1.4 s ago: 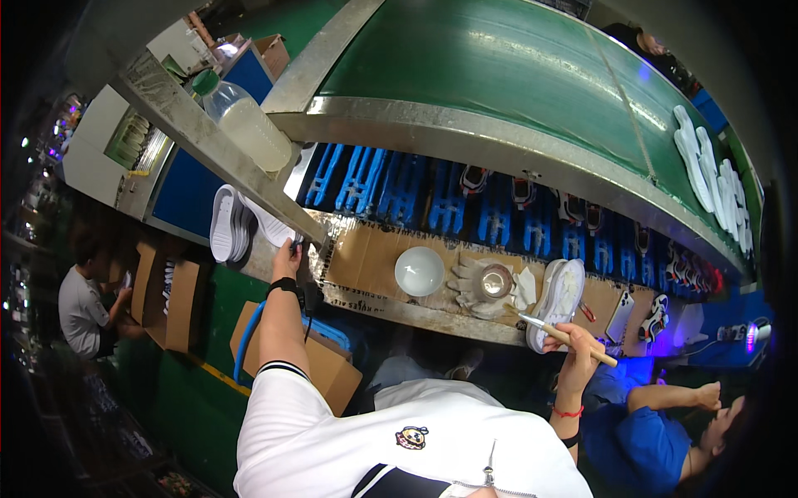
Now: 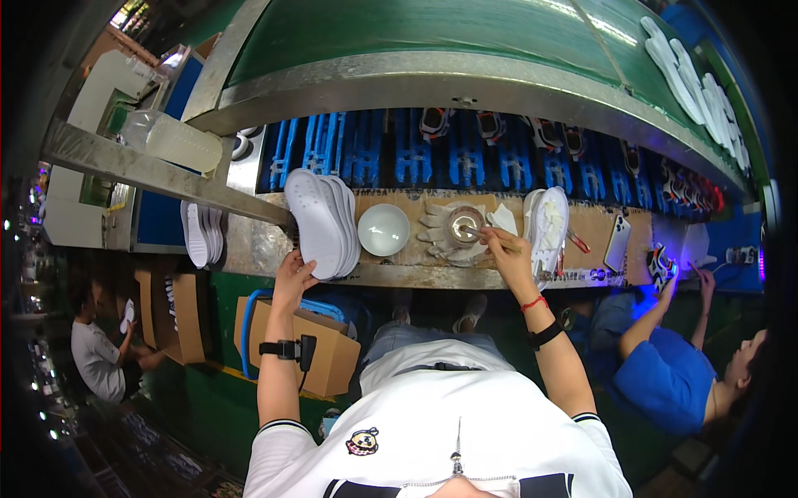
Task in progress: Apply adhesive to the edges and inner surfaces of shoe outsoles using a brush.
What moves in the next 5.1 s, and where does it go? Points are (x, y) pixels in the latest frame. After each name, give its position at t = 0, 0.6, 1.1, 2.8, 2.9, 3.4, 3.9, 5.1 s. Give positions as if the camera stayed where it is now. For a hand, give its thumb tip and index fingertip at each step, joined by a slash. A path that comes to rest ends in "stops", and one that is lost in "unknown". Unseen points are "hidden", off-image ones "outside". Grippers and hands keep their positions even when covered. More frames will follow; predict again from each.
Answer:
wooden-handled glue brush: (494, 240) (522, 251) (510, 274) (573, 290) (559, 284) (514, 279) (507, 284) (512, 279)
white shoe outsole: (315, 224) (375, 184) (423, 169) (637, 21) stops
white shoe outsole: hidden (328, 222) (328, 222) (328, 222) (330, 217) (336, 209) (400, 178) (434, 174)
left hand: (314, 264)/(307, 251) (398, 248)/(387, 220) (425, 245)/(415, 210) (414, 193)/(388, 173) (334, 243)/(305, 233) (357, 258)/(350, 233) (410, 251)/(402, 221) (428, 252)/(421, 222)
right hand: (491, 234)/(485, 230) (531, 243)/(514, 239) (517, 265)/(501, 263) (589, 286)/(569, 277) (572, 278)/(549, 273) (523, 270)/(501, 268) (505, 275)/(489, 274) (517, 270)/(503, 269)

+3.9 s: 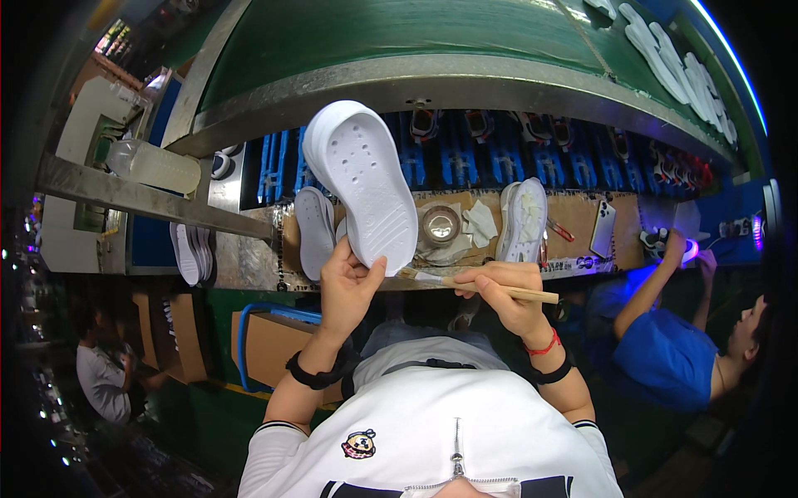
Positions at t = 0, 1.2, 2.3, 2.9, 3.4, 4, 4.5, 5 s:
wooden-handled glue brush: (481, 285) (486, 280) (492, 247) (476, 237) (493, 239) (482, 280) (486, 276) (519, 270)
white shoe outsole: (365, 187) (400, 180) outside stops
white shoe outsole: (313, 233) (313, 233) (317, 225) (317, 233) (332, 205) (372, 180) (374, 180) (420, 154)
left hand: (383, 259)/(373, 229) (401, 259)/(392, 229) (354, 230)/(330, 214) (307, 261)/(306, 259) (361, 257)/(348, 232) (394, 245)/(381, 221) (394, 246)/(382, 220) (426, 226)/(410, 196)
right hand: (478, 277)/(462, 276) (490, 270)/(475, 270) (499, 244)/(490, 238) (466, 234)/(460, 232) (496, 234)/(483, 230) (481, 270)/(466, 269) (489, 269)/(474, 268) (528, 264)/(512, 261)

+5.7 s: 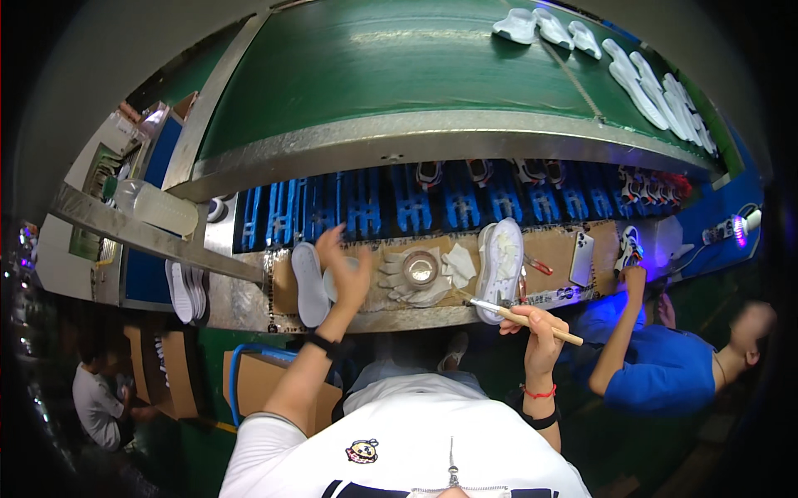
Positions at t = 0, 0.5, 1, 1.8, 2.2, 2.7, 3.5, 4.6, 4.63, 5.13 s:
wooden-handled glue brush: (521, 320) (469, 316) (433, 323) (439, 317) (449, 305) (526, 303) (439, 276) (447, 276) stops
white shoe outsole: (309, 284) (304, 282) (311, 255) (347, 236) (363, 229) (452, 24) stops
stack of white outsoles: (187, 291) (187, 291) (187, 291) (187, 291) (187, 291) (187, 291) (187, 291) (198, 296) (207, 299) (278, 290)
left hand: (364, 249)/(340, 228) (298, 316)/(298, 317) (330, 307)/(309, 276) (352, 300)/(331, 264) (362, 295)/(344, 258) (422, 23)/(397, 19) (228, 320)/(231, 324) (220, 323)/(220, 323) (228, 329)/(229, 329) (304, 339)/(296, 322)
right hand: (537, 315)/(516, 308) (486, 307)/(463, 307) (435, 314)/(418, 316) (441, 308)/(426, 310) (447, 302)/(434, 303) (551, 299)/(526, 290) (435, 274)/(430, 269) (440, 271)/(435, 269) stops

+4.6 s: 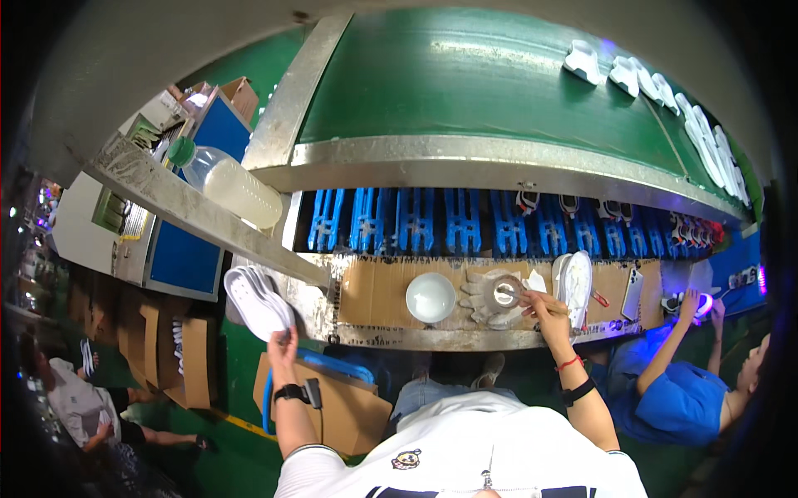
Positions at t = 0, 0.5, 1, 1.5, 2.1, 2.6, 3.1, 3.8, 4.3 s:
wooden-handled glue brush: (536, 304) (532, 303) (535, 305) (568, 318) (559, 330) (576, 326) (661, 341) (592, 328) (571, 327)
stack of white outsoles: (259, 303) (364, 304) (379, 290) (444, 289) stops
white shoe outsole: hidden hidden (359, 288) (438, 253) (480, 238) (504, 234) (678, 142) (685, 134) (685, 134)
white shoe outsole: hidden hidden hidden (437, 287) (437, 287) (437, 287) (437, 287) (358, 287) (369, 287)
left hand: (271, 335)/(271, 334) (368, 355)/(357, 335) (349, 324)/(342, 315) (443, 316)/(430, 288) (479, 309)/(467, 279) (496, 306)/(482, 274) (674, 166)/(652, 143) (347, 320)/(329, 316) (348, 315)/(338, 308)
right hand: (531, 296)/(523, 293) (535, 297)/(525, 294) (532, 299)/(522, 294) (566, 310)/(551, 307) (564, 323)/(550, 321) (581, 319)/(570, 318) (675, 350)/(663, 334) (607, 323)/(587, 319) (582, 320)/(561, 319)

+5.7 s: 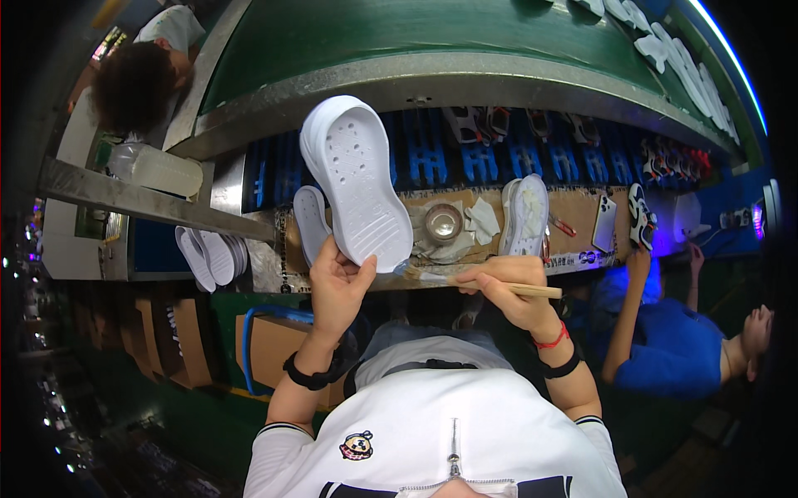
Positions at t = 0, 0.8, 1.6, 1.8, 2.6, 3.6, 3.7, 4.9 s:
wooden-handled glue brush: (486, 284) (645, 291) (484, 236) (475, 236) (500, 251) (506, 259) (505, 261) (517, 277)
white shoe outsole: (358, 184) (619, 98) (641, 44) stops
white shoe outsole: (309, 224) (309, 224) (319, 229) (317, 231) (349, 190) (395, 170) (399, 168) (610, 34)
left hand: (373, 257)/(361, 228) (577, 151)/(563, 113) (320, 263)/(306, 262) (317, 261)/(309, 266) (375, 246)/(359, 222) (408, 238)/(395, 211) (410, 237)/(398, 210) (310, 263)/(296, 262)
right hand: (484, 273)/(467, 272) (662, 307)/(648, 282) (476, 232)/(469, 227) (468, 231)/(462, 226) (506, 243)/(487, 240) (506, 256)/(492, 254) (506, 255)/(492, 252) (534, 272)/(511, 269)

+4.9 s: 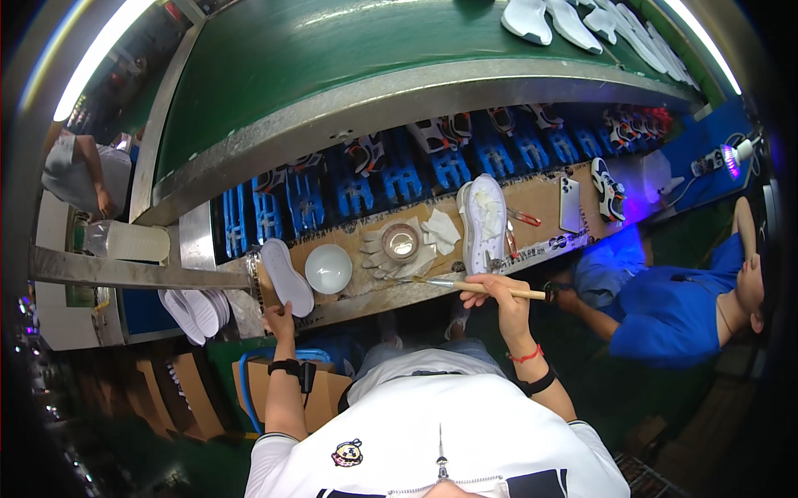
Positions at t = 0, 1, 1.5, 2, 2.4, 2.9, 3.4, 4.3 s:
wooden-handled glue brush: (476, 288) (442, 297) (447, 289) (465, 281) (590, 265) (513, 277) (468, 279) (435, 266)
white shoe outsole: (287, 276) (327, 220) (337, 216) (353, 205) (480, 33) (491, 16) stops
stack of white outsoles: (206, 310) (206, 310) (206, 310) (206, 310) (206, 310) (206, 310) (209, 304) (260, 304)
left hand: (284, 304)/(271, 306) (344, 283)/(316, 252) (349, 281)/(324, 251) (361, 271)/(335, 240) (482, 65)/(459, 51) (320, 276)/(294, 269) (209, 324)/(223, 327) (282, 342)/(277, 332)
right hand: (492, 280)/(469, 281) (447, 284)/(429, 285) (448, 279)/(432, 281) (464, 275)/(448, 278) (616, 275)/(592, 256) (530, 269)/(507, 263) (480, 267)/(459, 270) (438, 257)/(428, 258)

